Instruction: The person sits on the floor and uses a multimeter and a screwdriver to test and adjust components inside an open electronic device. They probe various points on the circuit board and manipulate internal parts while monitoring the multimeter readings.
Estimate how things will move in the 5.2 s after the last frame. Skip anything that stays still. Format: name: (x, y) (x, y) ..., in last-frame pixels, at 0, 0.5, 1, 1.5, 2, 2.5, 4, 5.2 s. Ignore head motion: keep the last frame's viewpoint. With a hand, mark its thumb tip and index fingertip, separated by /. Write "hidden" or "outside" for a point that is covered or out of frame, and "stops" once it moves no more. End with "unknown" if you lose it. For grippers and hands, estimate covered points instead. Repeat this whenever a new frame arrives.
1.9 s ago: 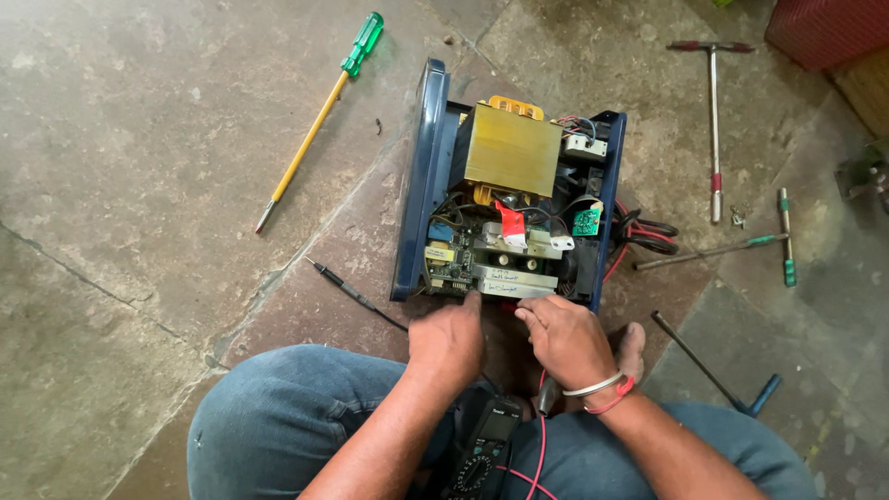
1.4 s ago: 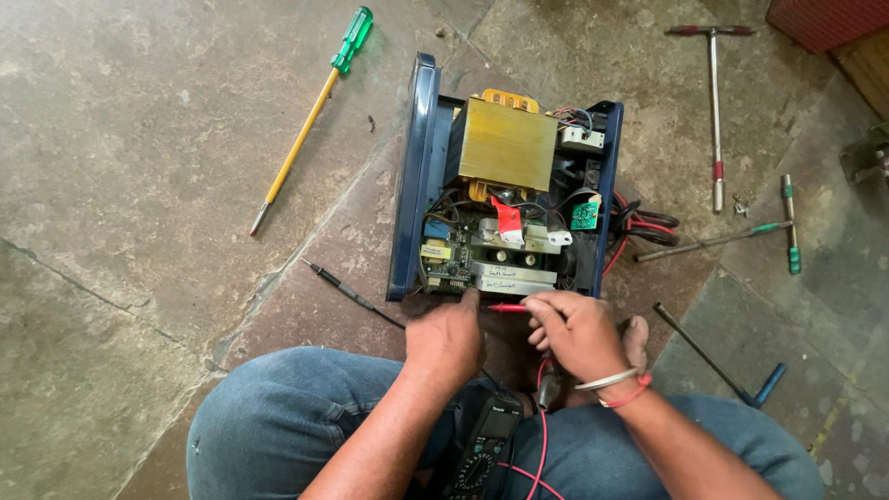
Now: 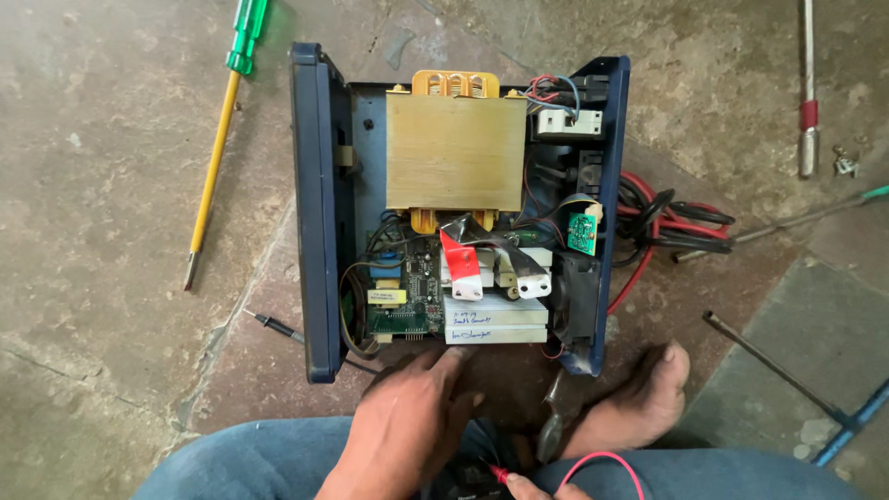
red multimeter probe: (503, 476) (516, 470) hidden hidden hidden hidden hidden (524, 343)
left hand: (471, 403)/(460, 359) (480, 428)/(453, 356) (489, 435)/(449, 358) (451, 403)/(449, 362) (480, 401)/(475, 373) (513, 393)/(466, 361) (488, 377)/(474, 339) (466, 365)/(451, 341)
right hand: (652, 372)/(661, 354) (667, 361)/(652, 354) (670, 359)/(648, 343) (640, 359)/(626, 341) (640, 346)/(630, 327) (677, 313)/(671, 299) (579, 337)/(595, 307) (540, 422)/(525, 389)

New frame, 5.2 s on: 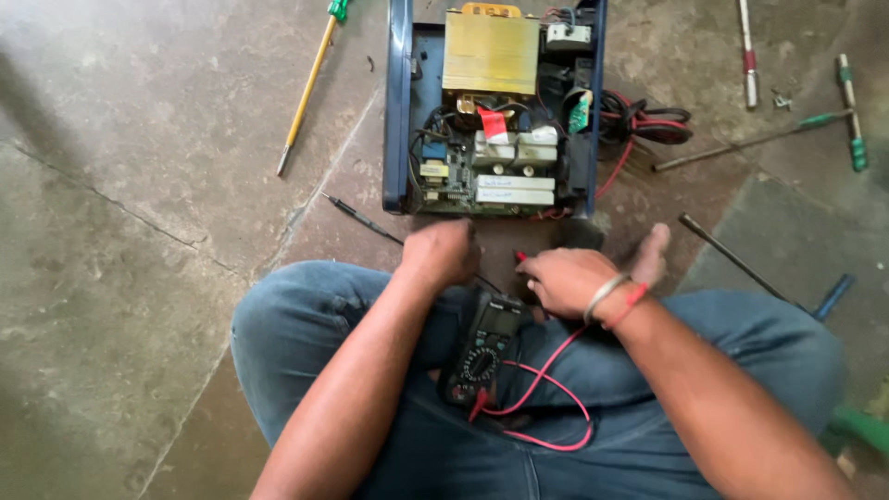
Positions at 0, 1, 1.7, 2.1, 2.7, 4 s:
red multimeter probe: (524, 260) (516, 267) (520, 254) (525, 225) stops
left hand: (477, 248)/(466, 238) (482, 270)/(481, 224) (474, 237)/(475, 208) (479, 211)/(485, 191) (485, 191)/(491, 125) (461, 233)/(447, 231)
right hand: (533, 285)/(522, 271) (525, 294)/(523, 288) (526, 279)/(521, 266) (558, 212)/(579, 193) (540, 271)/(557, 265) (534, 237)/(534, 234)

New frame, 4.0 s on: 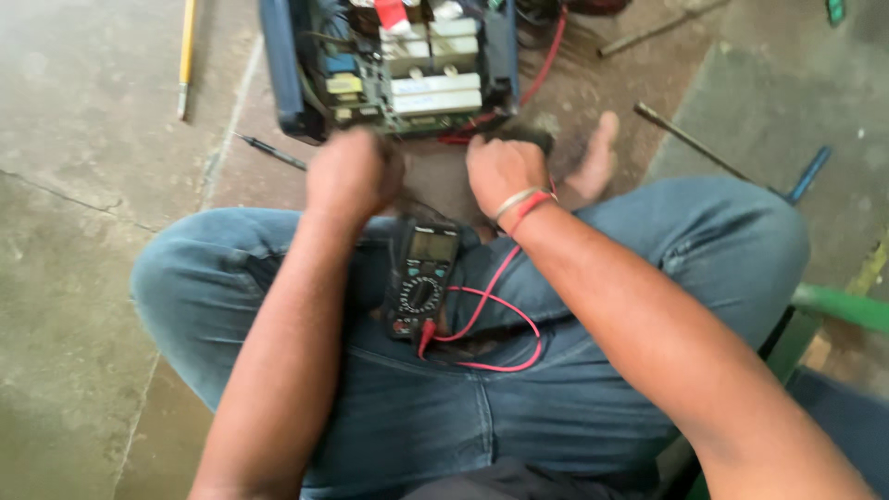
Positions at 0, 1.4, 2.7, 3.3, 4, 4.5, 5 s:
yellow screwdriver shaft: (186, 50) (186, 50) (201, 4) (433, 113) (588, 148) (524, 164) (502, 148)
green screwdriver handle: outside outside outside (265, 111) (162, 109) (246, 118) hidden
red multimeter probe: (458, 140) (437, 204) hidden (439, 201) stops
left hand: (398, 165)/(385, 164) (422, 177)/(425, 154) outside/(205, 8) (216, 104)/(302, 111) (194, 108)/(198, 117) (248, 135)/(220, 118) (226, 18)/outside
right hand: (483, 159)/(484, 155) (459, 174)/(461, 180) (410, 178)/(421, 151) (428, 98)/(389, 96) (549, 140)/(532, 146) (500, 170)/(498, 156) (486, 159)/(482, 143)

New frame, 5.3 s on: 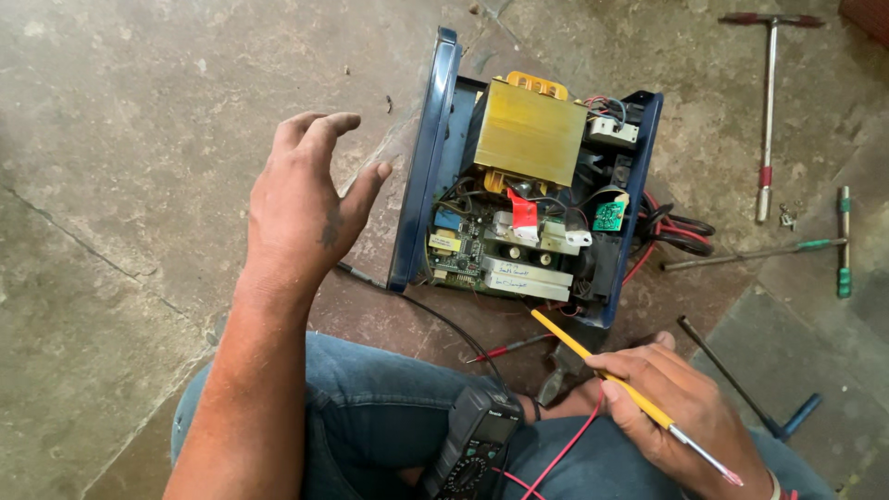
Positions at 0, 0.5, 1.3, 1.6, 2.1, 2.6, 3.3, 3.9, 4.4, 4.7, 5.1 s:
yellow screwdriver shaft: (628, 392) (622, 357) (495, 325) (499, 323) (485, 294) (517, 298) (590, 363) (614, 386) (661, 353) (658, 339) (657, 330)
left hand: (383, 169)/(349, 116) (399, 185)/(365, 128) (400, 203)/(379, 147) (407, 218)/(391, 165) (466, 303)/(475, 279) (501, 312)/(503, 284) (480, 296)/(487, 244) (484, 295)/(482, 254) (479, 295)/(477, 256) (486, 304)/(474, 286) (472, 307)/(479, 275)
right hand: (607, 391)/(599, 361) (584, 351)/(581, 324) (479, 333)/(485, 316) (476, 331)/(482, 312) (495, 322)/(490, 298) (520, 333)/(512, 296) (546, 345)/(534, 327) (567, 359)/(560, 339) (605, 337)/(588, 325) (601, 323)/(583, 314) (596, 322)/(569, 316)

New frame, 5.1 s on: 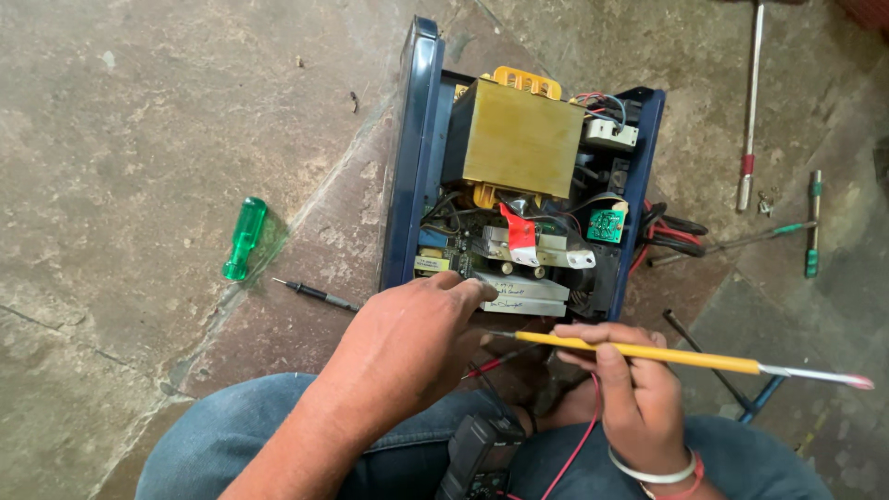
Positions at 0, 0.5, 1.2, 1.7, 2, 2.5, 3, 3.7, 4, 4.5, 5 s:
yellow screwdriver shaft: (674, 356) (678, 378) (708, 428) (627, 376) (602, 376) (597, 371) (595, 372) (592, 372) (631, 392) (633, 401) (656, 433)
left hand: (477, 339)/(482, 299) (487, 295)/(452, 284) (583, 423)/(616, 395) (547, 357)/(546, 335) (542, 345)/(534, 321) (532, 340)/(526, 320) (533, 341)/(528, 317) (538, 347)/(532, 324) (542, 345)/(536, 332) (553, 341)/(540, 325) (551, 340)/(544, 325)
right hand: (607, 343)/(576, 333) (608, 380)/(605, 371) (692, 467)/(650, 441) (594, 399)/(594, 371) (579, 393)/(582, 369) (570, 387)/(575, 365) (566, 388)/(573, 367) (567, 388)/(572, 365) (613, 413)/(624, 382) (624, 414)/(613, 390) (635, 439)/(652, 422)

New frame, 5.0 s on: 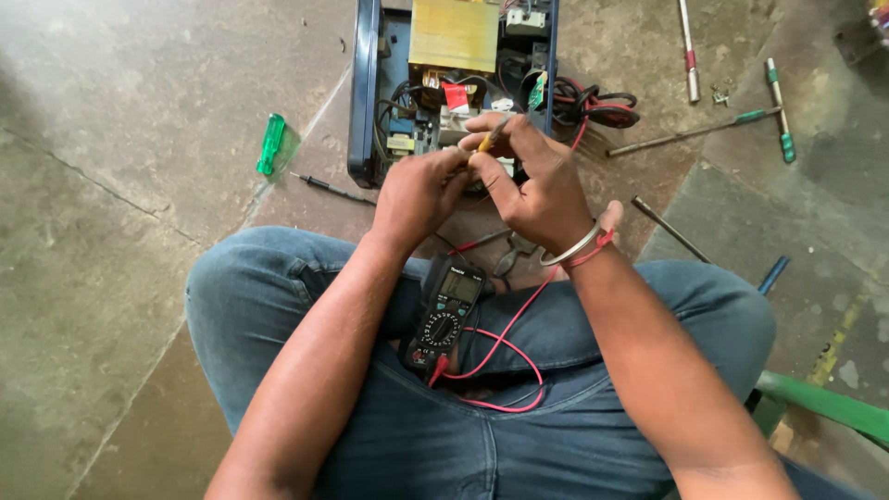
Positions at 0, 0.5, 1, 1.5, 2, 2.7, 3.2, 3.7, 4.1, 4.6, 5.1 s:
yellow screwdriver shaft: (486, 143) (490, 153) (492, 154) (488, 152) (485, 155) (499, 149) (509, 159) (539, 150) (540, 148) (540, 149) (532, 151)
left hand: (472, 175)/(467, 168) (469, 178)/(463, 166) (467, 178)/(453, 165) (470, 176)/(455, 163) (469, 179)/(455, 167) (445, 192)/(440, 189) (447, 192)/(439, 194) (437, 187)/(435, 196) (453, 224)/(450, 222) (481, 224)/(461, 220) (483, 195)/(475, 187)
right hand: (476, 155)/(473, 127) (462, 162)/(470, 139) (463, 160)/(467, 130) (464, 160)/(465, 125) (463, 165)/(469, 126) (502, 149)/(492, 123) (501, 154)/(501, 129) (529, 148)/(526, 132) (532, 143)/(532, 128) (529, 143)/(532, 128) (522, 141)/(529, 129)

